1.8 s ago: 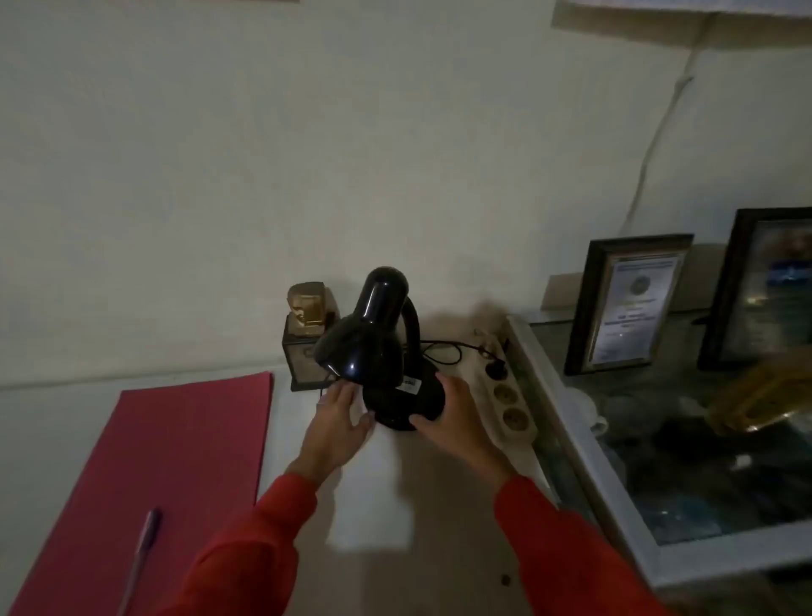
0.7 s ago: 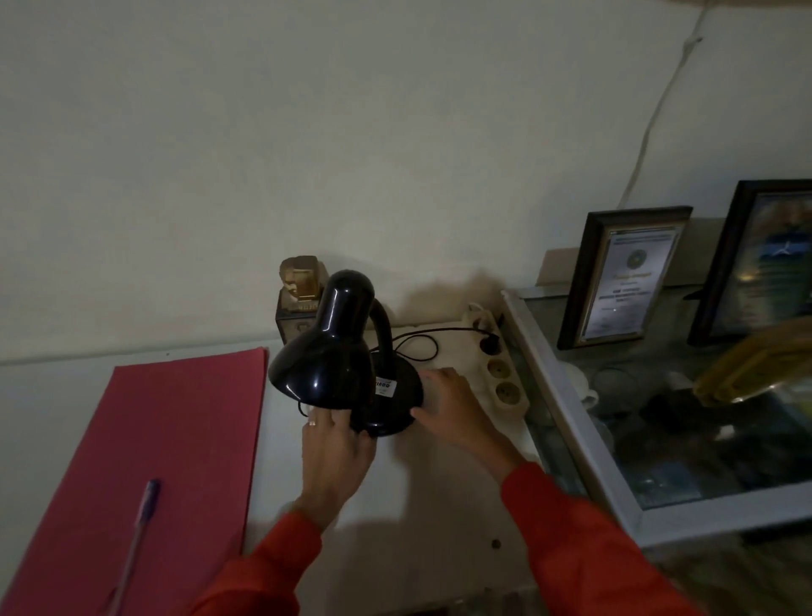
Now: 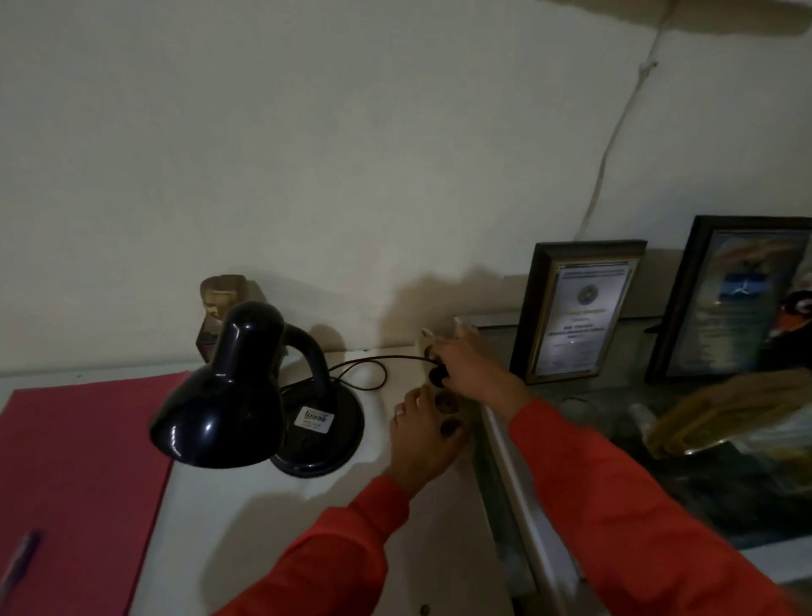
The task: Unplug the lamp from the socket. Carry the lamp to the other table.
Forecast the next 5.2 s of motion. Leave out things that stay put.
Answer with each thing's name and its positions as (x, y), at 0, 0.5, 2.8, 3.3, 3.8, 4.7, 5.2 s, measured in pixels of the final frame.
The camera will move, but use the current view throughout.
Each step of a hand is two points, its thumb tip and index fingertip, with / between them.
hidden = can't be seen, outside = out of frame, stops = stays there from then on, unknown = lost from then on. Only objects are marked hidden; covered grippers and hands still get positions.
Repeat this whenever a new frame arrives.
black desk lamp: (260, 391) (260, 391) (260, 391) (260, 391) (262, 391) (252, 428) (260, 438)
black lamp plug: (439, 375) (439, 373) (435, 334) (429, 311) (415, 315) (414, 341) (416, 364)
left hand: (460, 425)/(427, 386) (465, 414)/(423, 370) unknown
right hand: (445, 377)/(433, 355) (447, 371)/(437, 355) (418, 331)/(418, 329) (425, 323)/(445, 304) (411, 329)/(424, 305) (408, 355)/(425, 332) (410, 378)/(420, 361)

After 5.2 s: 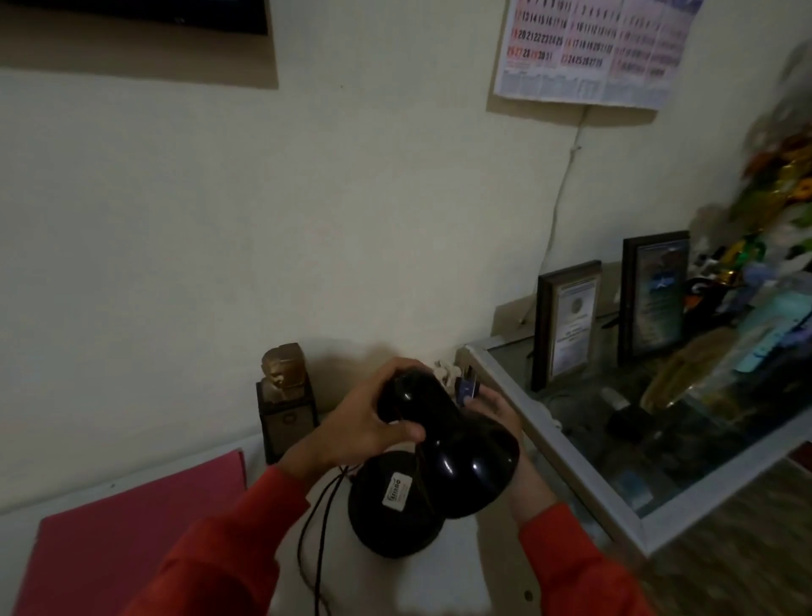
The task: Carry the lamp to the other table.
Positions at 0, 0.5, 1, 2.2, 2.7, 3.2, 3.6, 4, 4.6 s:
black desk lamp: (425, 457) (460, 392) (644, 473) hidden hidden hidden hidden hidden hidden
black lamp plug: (468, 387) (609, 401) outside hidden hidden hidden hidden hidden hidden
left hand: (429, 429)/(427, 375) (442, 338)/(430, 298) (652, 392)/(642, 324) unknown
right hand: (468, 400)/(467, 385) (597, 417)/(615, 403) outside unknown

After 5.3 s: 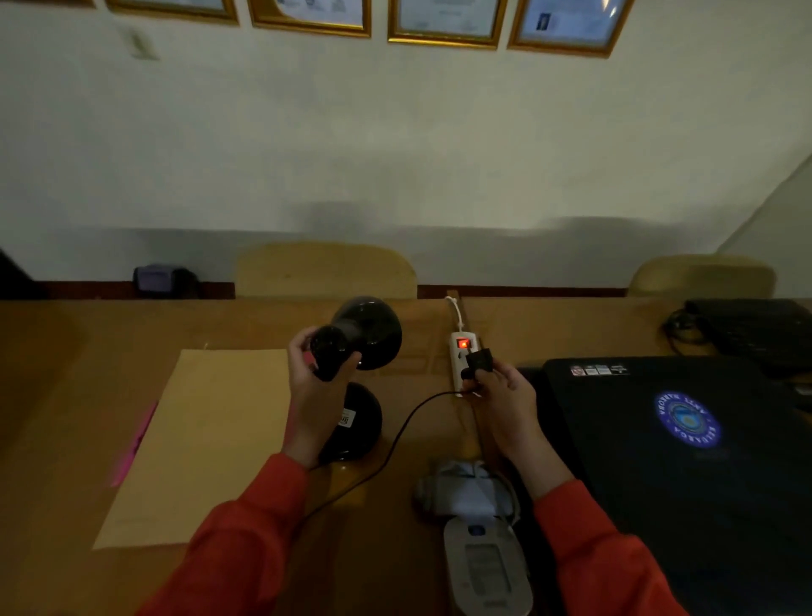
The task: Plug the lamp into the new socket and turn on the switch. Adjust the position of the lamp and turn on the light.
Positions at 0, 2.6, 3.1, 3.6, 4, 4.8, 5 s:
black desk lamp: (349, 377) (359, 382) (359, 382) (359, 382) (359, 382) (364, 387) (357, 401)

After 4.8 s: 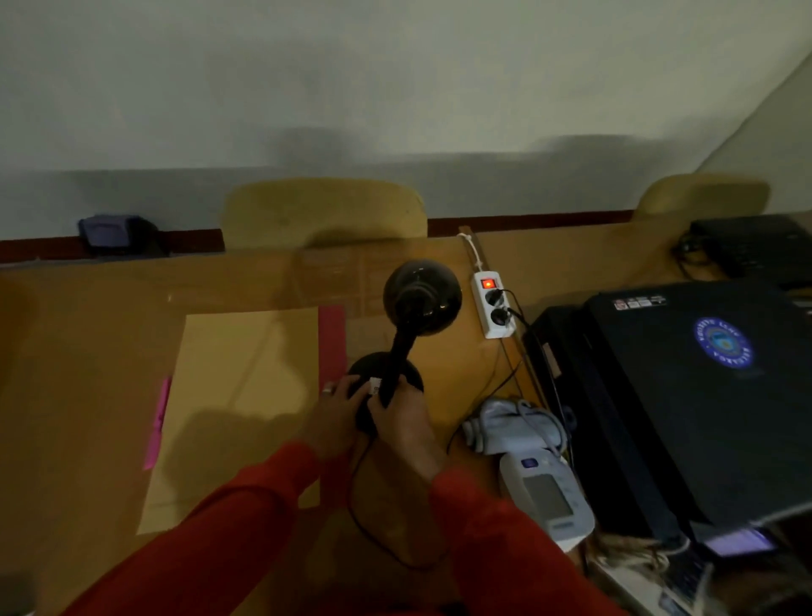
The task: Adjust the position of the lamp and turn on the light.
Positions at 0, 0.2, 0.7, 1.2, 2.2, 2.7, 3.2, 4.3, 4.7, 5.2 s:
black desk lamp: (403, 340) (400, 356) (416, 384) (417, 384) (417, 384) (424, 409) (434, 464) (451, 480) (454, 485) (446, 478)
left hand: (355, 414)/(368, 380) (350, 435)/(369, 400) (342, 474)/(331, 428) (259, 500)/(264, 471) (377, 456)/(380, 415) (395, 493)/(393, 448) (423, 553)/(414, 508) (441, 540)/(421, 488) stops
right hand: (375, 387)/(383, 384) (387, 409)/(395, 399) (426, 443)/(432, 423) (333, 522)/(344, 470) (432, 457)/(459, 423) (448, 472)/(447, 442) (482, 525)/(477, 488) (489, 495)/(487, 446) (509, 518)/(506, 464) (483, 518)/(490, 443)

